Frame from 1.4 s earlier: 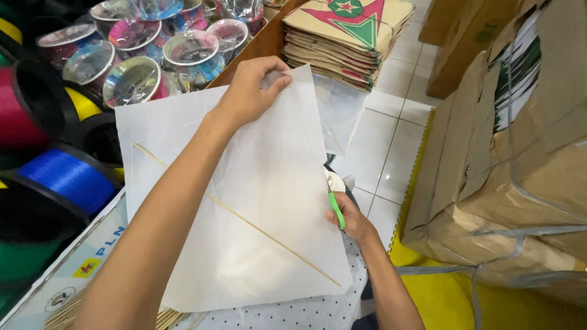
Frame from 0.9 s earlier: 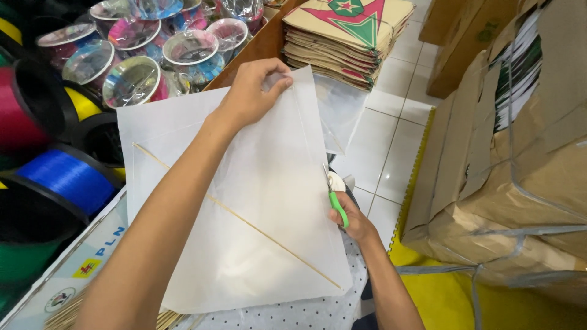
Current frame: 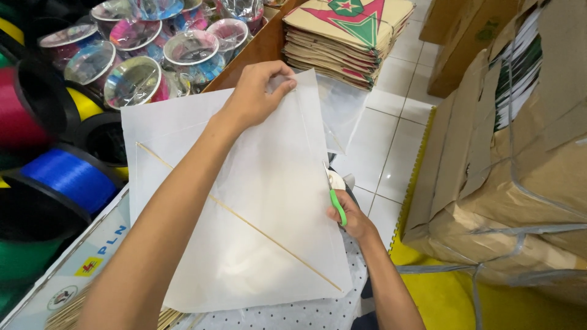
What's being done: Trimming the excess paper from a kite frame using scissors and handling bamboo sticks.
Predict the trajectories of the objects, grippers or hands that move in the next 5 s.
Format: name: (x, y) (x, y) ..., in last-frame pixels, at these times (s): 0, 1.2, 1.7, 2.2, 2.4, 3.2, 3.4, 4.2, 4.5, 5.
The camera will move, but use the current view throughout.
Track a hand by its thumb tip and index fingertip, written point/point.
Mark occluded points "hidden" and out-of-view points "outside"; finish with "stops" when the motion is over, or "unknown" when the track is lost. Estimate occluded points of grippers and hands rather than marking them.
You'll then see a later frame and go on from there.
white paper kite with bamboo frame: (237, 197) (239, 200) (239, 203) (240, 204) (242, 205) (242, 205) (243, 206) (243, 208) (243, 210) (243, 215)
left hand: (294, 82)/(293, 86) (297, 91)/(300, 87) (300, 95)/(303, 91) (300, 96)/(304, 93) (303, 98)/(305, 95) (304, 100)/(307, 96) (304, 100)/(308, 97) (309, 104)/(312, 102) (311, 107)/(313, 104) (313, 113)/(315, 110)

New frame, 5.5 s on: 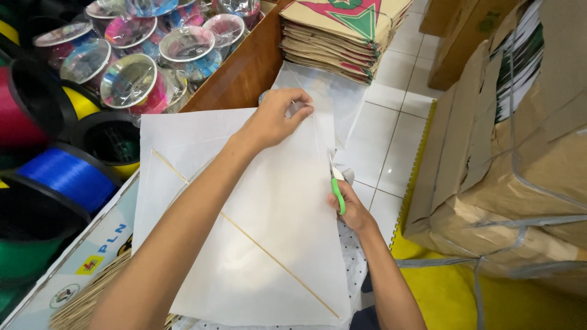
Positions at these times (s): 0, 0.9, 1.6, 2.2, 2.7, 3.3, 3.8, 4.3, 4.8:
white paper kite with bamboo frame: (242, 214) (241, 218) (241, 226) (242, 231) (243, 232) (245, 236) (246, 239) (249, 244) (249, 246)
left hand: (310, 110)/(312, 107) (309, 115)/(312, 112) (311, 122)/(314, 120) (310, 127)/(312, 124) (312, 128)/(315, 125) (315, 132)/(318, 129) (315, 135)/(318, 132) (315, 138)/(319, 135) (315, 142)/(318, 137)

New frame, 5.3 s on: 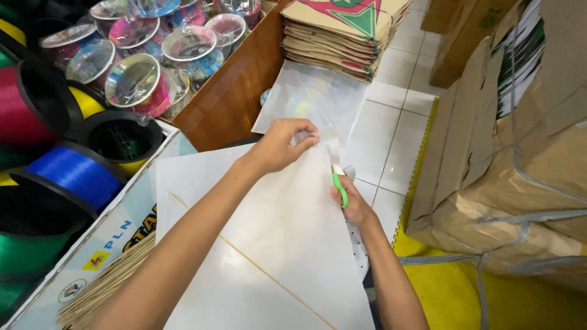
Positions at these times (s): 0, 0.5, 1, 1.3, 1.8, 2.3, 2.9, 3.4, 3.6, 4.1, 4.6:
white paper kite with bamboo frame: (254, 248) (253, 252) (253, 252) (253, 254) (253, 255) (253, 258) (250, 259) (250, 261) stops
left hand: (316, 141)/(319, 138) (314, 143)/(317, 139) (314, 144)/(317, 141) (315, 144)/(317, 141) (314, 147)/(317, 139) (317, 150)/(322, 138) (316, 154)/(321, 137) (317, 158)/(323, 138) (317, 160)/(324, 138) (312, 159)/(319, 134) (308, 164)/(316, 135)
right hand: (330, 182)/(326, 190) (334, 186)/(327, 188) (331, 185)/(323, 190) (329, 186)/(319, 189) (327, 188)/(319, 193) (326, 186)/(319, 191) (327, 187)/(323, 194) (325, 187)/(325, 195) (326, 187)/(329, 197) (331, 187)/(337, 199) (334, 196)/(347, 205)

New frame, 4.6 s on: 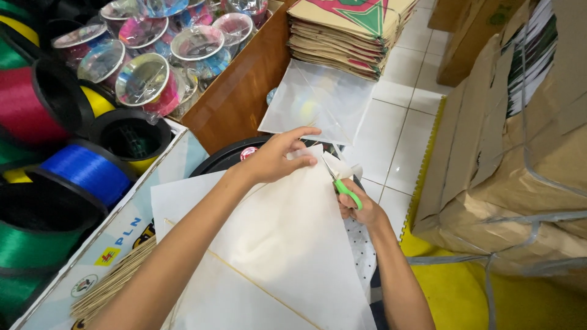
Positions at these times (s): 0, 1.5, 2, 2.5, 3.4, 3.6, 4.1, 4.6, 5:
white paper kite with bamboo frame: (255, 264) (253, 270) (254, 272) (253, 273) (255, 275) (254, 276) (256, 275) (259, 276) (259, 281)
green-handled scissors: (340, 185) (338, 188) (339, 189) (339, 190) (337, 190) (336, 189) (337, 189) (342, 173) (341, 159)
left hand: (315, 164)/(323, 135) (311, 172)/(317, 135) (312, 175)/(318, 136) (308, 173)/(314, 132) (313, 177)/(318, 136) (311, 177)/(317, 136) (314, 178)/(320, 135) (313, 180)/(314, 128) (312, 180)/(313, 120)
right hand: (341, 196)/(353, 205) (335, 199)/(350, 201) (334, 200)/(353, 203) (337, 202)/(353, 205) (332, 203)/(348, 206) (331, 202)/(349, 206) (332, 201)/(349, 205) (326, 181)/(332, 189) (317, 167)/(337, 173)

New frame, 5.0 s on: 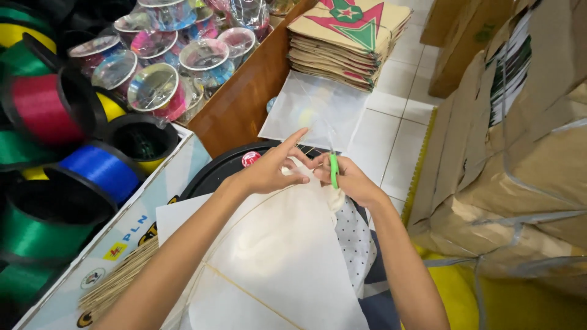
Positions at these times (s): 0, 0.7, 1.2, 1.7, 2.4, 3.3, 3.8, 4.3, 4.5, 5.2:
white paper kite with bamboo frame: (259, 275) (266, 261) (251, 199) (231, 152) (200, 189) (201, 187) stops
green-handled scissors: (334, 163) (341, 146) (363, 119) (359, 192) (330, 233) (340, 234) (339, 237) (337, 232) (338, 229) (333, 268)
left hand: (307, 182)/(309, 128) (259, 155)/(258, 122) (213, 118)/(212, 89) (240, 140)/(241, 113) (269, 221)/(272, 200) (301, 245)/(297, 235) (296, 244)/(294, 247) (304, 255)/(303, 244) (304, 253)/(301, 245) (302, 250)/(301, 253)
right hand: (312, 171)/(330, 176) (314, 154)/(331, 155) (339, 118)/(347, 120) (339, 176)/(346, 175) (305, 234)/(315, 230) (319, 232)/(332, 239) (320, 237)/(330, 242) (314, 232)/(329, 238) (316, 229)/(330, 233) (319, 270)/(323, 274)

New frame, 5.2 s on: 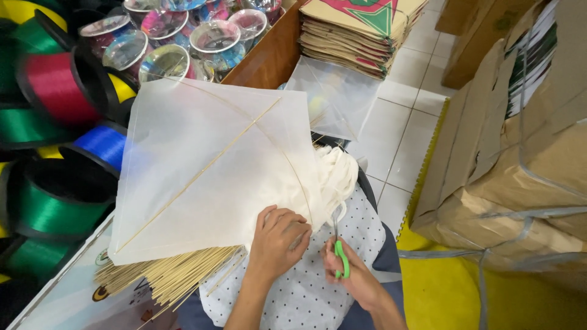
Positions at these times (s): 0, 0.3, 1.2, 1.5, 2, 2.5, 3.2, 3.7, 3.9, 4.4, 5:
white paper kite with bamboo frame: (216, 166) (215, 166) (213, 165) (213, 164) (215, 166) (216, 162) (203, 157) (208, 155) (208, 156) (212, 157) (213, 158)
green-handled scissors: (338, 248) (333, 246) (325, 238) (326, 235) (345, 221) (337, 207) (340, 197) (331, 233) stops
left hand: (309, 230)/(308, 232) (308, 229)/(306, 231) (309, 227)/(306, 224) (301, 227)/(309, 222) (299, 228)/(309, 222) (298, 225)/(308, 220) (293, 197)/(302, 197) (283, 209)/(301, 203) (286, 211)/(301, 203) (306, 201)/(301, 192) (286, 152)/(275, 137)
right hand: (324, 249)/(328, 254) (320, 248)/(327, 256) (311, 239)/(313, 242) (311, 237)/(318, 244) (329, 217)/(340, 228) (322, 220)/(335, 214) (318, 196)/(329, 197) (323, 233)/(326, 241) (324, 238)/(325, 241) (315, 232)/(321, 239) (319, 238)/(318, 237)

